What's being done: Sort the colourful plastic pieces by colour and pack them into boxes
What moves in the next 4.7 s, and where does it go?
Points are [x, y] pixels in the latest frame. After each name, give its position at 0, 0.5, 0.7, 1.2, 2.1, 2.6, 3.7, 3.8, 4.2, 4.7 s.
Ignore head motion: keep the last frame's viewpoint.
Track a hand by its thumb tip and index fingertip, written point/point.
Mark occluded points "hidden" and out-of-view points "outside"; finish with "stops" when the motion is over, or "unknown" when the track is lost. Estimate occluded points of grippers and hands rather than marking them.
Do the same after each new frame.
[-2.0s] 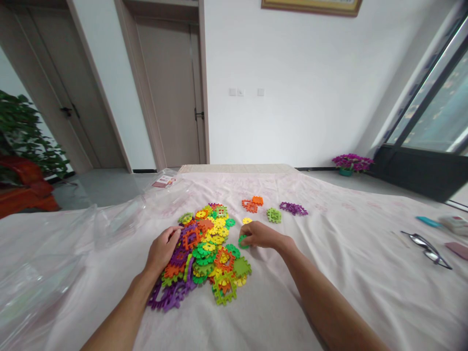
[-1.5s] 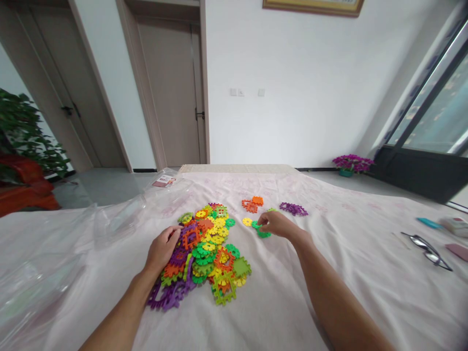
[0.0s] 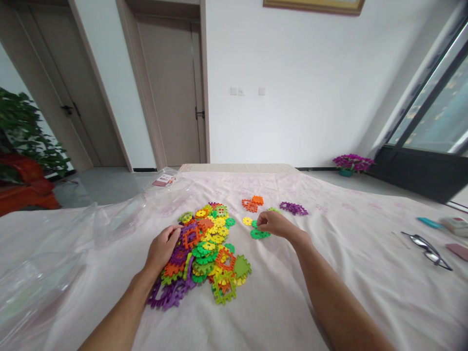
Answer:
lime solid square gear: [242, 266] [242, 267] [245, 267] [250, 266] [276, 216] stops
orange square frame gear: [225, 259] [225, 259] [225, 259] [234, 260] [235, 248] [234, 246] [241, 249] stops
yellow round gear: hidden hidden hidden hidden [223, 253] [223, 253] [227, 242] [234, 232] [247, 223] [248, 224]
left hand: [180, 229]/[183, 229] [179, 230]/[182, 229] [179, 230]/[183, 229] [179, 230]/[182, 229] [180, 229]/[183, 229] [179, 230]/[182, 229] [179, 229]/[182, 229] [179, 229]/[182, 229] [179, 222]/[183, 217] [246, 296]/[252, 277]
right hand: [262, 229]/[260, 228] [246, 266]/[240, 255] [248, 259]/[245, 256] [252, 256]/[246, 255] [284, 211]/[282, 207] [239, 257]/[230, 240] [233, 235]/[231, 239] [240, 226]/[238, 231] [250, 219]/[252, 218] [254, 230]/[260, 229]

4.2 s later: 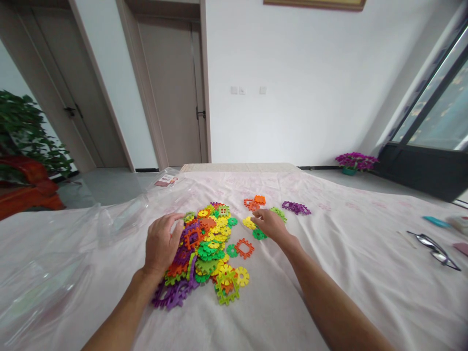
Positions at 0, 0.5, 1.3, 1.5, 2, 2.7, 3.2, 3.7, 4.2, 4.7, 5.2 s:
orange square frame gear: [245, 249] [245, 249] [241, 232] [243, 231] [232, 234] [232, 234] [232, 234] [232, 234] [232, 234] [232, 234] [237, 231]
lime square frame gear: [227, 289] [227, 289] [227, 289] [227, 289] [227, 289] [227, 289] [224, 251] [271, 213] [283, 219] stops
left hand: [182, 222]/[185, 217] [250, 296]/[255, 277] [241, 248]/[246, 243] [249, 255]/[251, 245] [243, 254]/[243, 245] [173, 221]/[177, 218] [178, 226]/[180, 223] stops
right hand: [252, 219]/[254, 217] [256, 230]/[262, 229] [287, 211]/[282, 208] [289, 211]/[286, 215] [288, 209]/[285, 207] [269, 212]/[268, 209] [229, 245]/[225, 241] [274, 209]/[272, 206] [262, 212]/[262, 218] [244, 222]/[240, 217] [239, 239]/[235, 225]

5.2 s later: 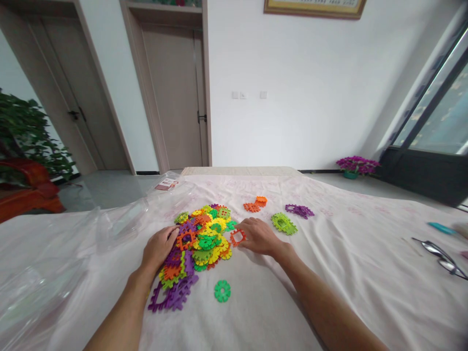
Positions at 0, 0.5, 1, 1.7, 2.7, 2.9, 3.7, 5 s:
orange square frame gear: [238, 237] [251, 204] [251, 204] [251, 204] [251, 204] [251, 204] [251, 204] hidden
yellow round gear: hidden [224, 246] [225, 245] [241, 226] [248, 225] hidden hidden hidden
orange solid square gear: hidden [226, 252] [226, 252] [226, 252] [229, 246] [239, 233] [258, 216] [258, 216]
green round gear: [232, 225] [232, 225] [232, 225] [232, 225] [232, 225] [232, 225] [230, 225] [262, 238]
right hand: [240, 246]/[235, 230] [251, 221]/[249, 212] [222, 244]/[227, 242] [244, 225]/[243, 226] [235, 243]/[236, 241] [243, 230]/[244, 228] [231, 232]/[228, 226] [262, 229]/[263, 234]

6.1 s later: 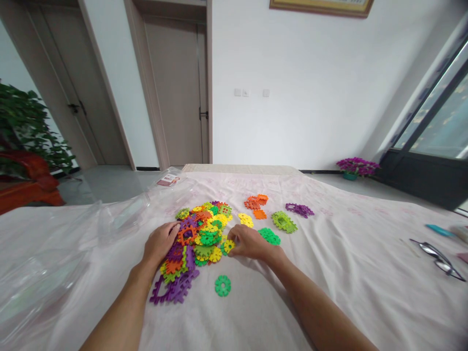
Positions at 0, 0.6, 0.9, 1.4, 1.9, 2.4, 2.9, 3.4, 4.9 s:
yellow round gear: [228, 246] [228, 240] [230, 237] [243, 219] [246, 221] [246, 221] hidden hidden hidden
green round gear: [208, 238] [208, 238] [208, 238] [208, 238] [208, 238] [215, 240] [239, 223] [257, 240] hidden
right hand: [231, 254]/[230, 242] [228, 243]/[227, 239] [231, 237]/[232, 234] [241, 225]/[238, 222] [215, 243]/[210, 240] [218, 246]/[219, 245] [243, 219]/[242, 227] [247, 234]/[248, 235] [282, 221]/[279, 223]

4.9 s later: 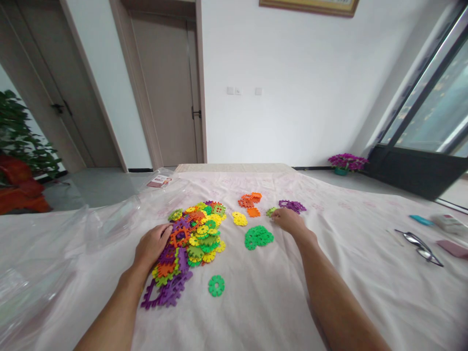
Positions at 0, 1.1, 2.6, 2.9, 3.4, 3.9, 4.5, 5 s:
lime toothed gear: [272, 212] [283, 219] [283, 219] [283, 219] [283, 219] hidden hidden hidden
yellow round gear: [215, 219] [218, 219] [244, 221] stops
green round gear: hidden hidden [212, 232] [212, 232] [218, 226] [255, 236] hidden hidden
lime toothed gear: hidden hidden [209, 240] [209, 240] [209, 240] [209, 240] [209, 238] [263, 209]
right hand: [275, 218]/[272, 220] [222, 221]/[217, 218] [250, 214]/[249, 210] [230, 229]/[222, 225] [226, 226]/[224, 227] [256, 230]/[253, 231] [218, 234]/[215, 235] [270, 210]/[267, 209]

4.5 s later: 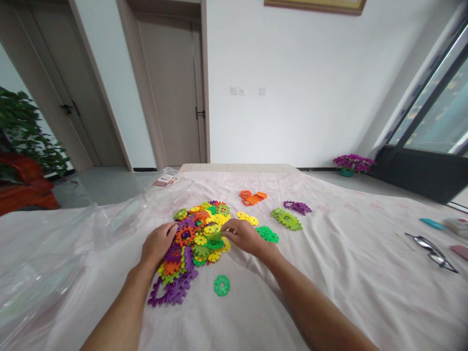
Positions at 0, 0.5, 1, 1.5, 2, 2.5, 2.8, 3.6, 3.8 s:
lime toothed gear: [215, 238] [269, 210] [274, 221] stops
green round gear: hidden [213, 244] [213, 244] [214, 243] [225, 229] [254, 243] hidden hidden hidden
right hand: [224, 234]/[220, 235] [275, 211]/[273, 210] [277, 217]/[272, 214] [222, 248]/[216, 241] [233, 229]/[231, 234] [246, 229]/[247, 231] [232, 233]/[222, 224] [224, 222]/[222, 224] [224, 221]/[222, 224]

